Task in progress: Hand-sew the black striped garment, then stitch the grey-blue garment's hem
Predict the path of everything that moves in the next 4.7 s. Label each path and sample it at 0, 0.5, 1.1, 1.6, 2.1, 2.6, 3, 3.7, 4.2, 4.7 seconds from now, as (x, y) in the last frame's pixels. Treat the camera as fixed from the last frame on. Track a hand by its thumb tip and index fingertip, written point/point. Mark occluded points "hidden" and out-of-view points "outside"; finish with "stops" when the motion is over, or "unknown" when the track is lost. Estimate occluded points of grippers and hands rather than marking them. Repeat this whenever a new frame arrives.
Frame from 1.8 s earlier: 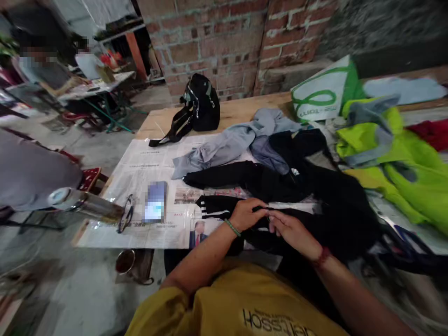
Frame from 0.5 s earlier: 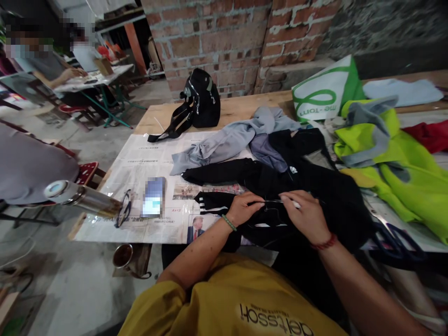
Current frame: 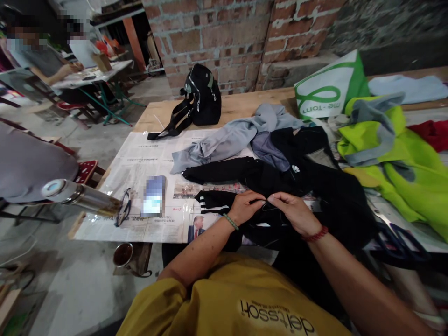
sewing needle with thread: (267, 200) (267, 198) (266, 199) (267, 199) (274, 193) (283, 179) (317, 154) (349, 128) (296, 170) (271, 199)
right hand: (268, 197)/(268, 200) (270, 192)/(270, 195) (266, 192)/(268, 194) (266, 191)/(268, 194) (279, 182)/(282, 184) (284, 178)/(278, 175) (321, 154)/(313, 148) (357, 132)/(348, 120) (309, 161)/(303, 157) (276, 189)/(275, 187)

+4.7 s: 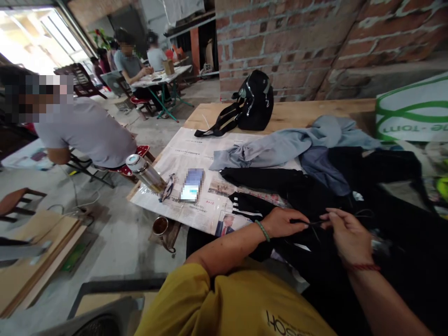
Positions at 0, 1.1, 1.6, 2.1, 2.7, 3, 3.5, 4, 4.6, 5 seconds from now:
black striped garment: (318, 250) (315, 251) (315, 251) (316, 252) (315, 250) (317, 250) (319, 251) (316, 249) (323, 242) (321, 241)
sewing needle with thread: (318, 221) (322, 215) (314, 218) (314, 215) (317, 214) (315, 215) (317, 215) (310, 214) (308, 219) (309, 221)
left hand: (308, 227)/(312, 225) (307, 218)/(308, 219) (307, 221)/(310, 221) (307, 221)/(310, 222) (306, 221)/(312, 224) (310, 221)/(313, 223) (312, 221)/(315, 223) (307, 216)/(311, 217) (306, 213)/(305, 214) (310, 216)/(303, 216)
right hand: (328, 212)/(327, 210) (334, 220)/(320, 212) (330, 223)/(315, 214) (321, 215)/(309, 211) (319, 207)/(318, 217) (316, 207)/(320, 219) (317, 206)/(324, 220) (313, 208)/(315, 222) (348, 212)/(340, 203) (325, 226)/(329, 215)

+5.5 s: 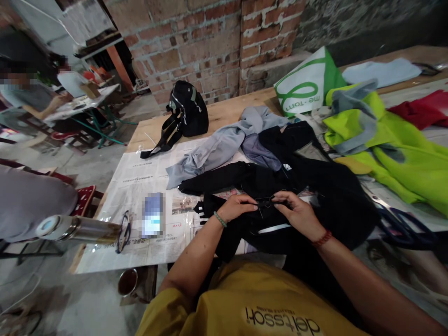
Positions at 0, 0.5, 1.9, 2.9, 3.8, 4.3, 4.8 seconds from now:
black striped garment: (273, 218) (274, 217) (266, 223) (261, 224) (273, 218) stops
sewing needle with thread: (260, 209) (286, 200) (258, 201) (253, 202) (286, 166) (337, 148) (301, 172)
left hand: (259, 208)/(258, 206) (257, 204)/(255, 202) (256, 203)/(255, 204) (253, 202)/(254, 205) (255, 205)/(254, 206) (254, 204)/(254, 206) (250, 208)/(251, 207)
right hand: (274, 204)/(274, 196) (294, 201)/(293, 194) (261, 201)/(259, 201) (259, 203)/(255, 205) (304, 154)/(306, 152) (366, 135)/(367, 133) unknown

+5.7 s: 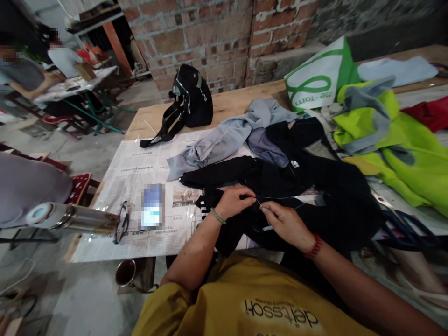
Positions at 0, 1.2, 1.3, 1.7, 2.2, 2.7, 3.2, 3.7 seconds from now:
black striped garment: (266, 231) (266, 231) (266, 231) (266, 230) (269, 220) (270, 216) (269, 217) (272, 215)
sewing needle with thread: (259, 203) (262, 203) (262, 202) (261, 197) (259, 192) (259, 190) (259, 190) (275, 175)
right hand: (263, 209)/(259, 212) (262, 204)/(263, 212) (263, 203)/(265, 212) (262, 204)/(263, 200) (272, 194)/(273, 190) (259, 190)/(257, 193) (261, 184)/(262, 188) (274, 168)/(279, 170)

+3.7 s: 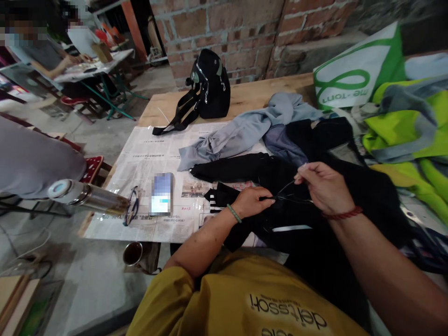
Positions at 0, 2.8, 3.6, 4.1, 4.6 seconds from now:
sewing needle with thread: (297, 175) (381, 140) (291, 178) (284, 196) (285, 199)
left hand: (274, 201)/(273, 203) (270, 198)/(269, 197) (271, 193)/(271, 193) (274, 201)/(278, 203) (275, 206)/(280, 209)
right hand: (296, 168)/(302, 171) (407, 120)/(418, 115) (294, 178)/(288, 176) (294, 197)/(285, 197) (298, 209)/(285, 207)

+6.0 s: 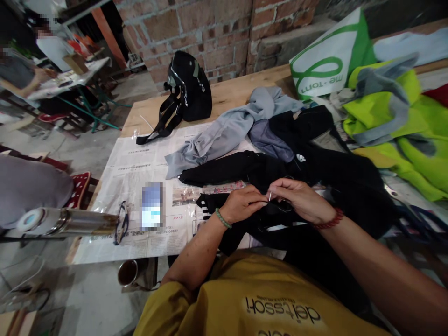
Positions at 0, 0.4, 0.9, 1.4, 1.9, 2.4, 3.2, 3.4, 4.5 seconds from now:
black striped garment: (278, 218) (277, 218) (276, 219) (268, 230) (269, 221) (266, 220) (265, 220) (266, 221) (268, 218)
sewing needle with thread: (270, 196) (267, 196) (262, 195) (258, 191) hidden hidden hidden hidden (263, 185)
left hand: (267, 203)/(269, 203) (265, 202)/(268, 201) (259, 193)/(262, 194) (255, 190)/(255, 190) (260, 193)/(257, 195) (259, 192)/(257, 193) (260, 192)/(258, 195) (261, 193)/(258, 194) (256, 190)/(254, 193)
right hand: (270, 187)/(270, 193) (265, 188)/(272, 197) (263, 191)/(269, 202) (266, 212)/(264, 214) (266, 200)/(263, 193) (261, 195)/(257, 194) (261, 193)/(255, 192) (263, 193)/(257, 192) (267, 182)/(265, 181)

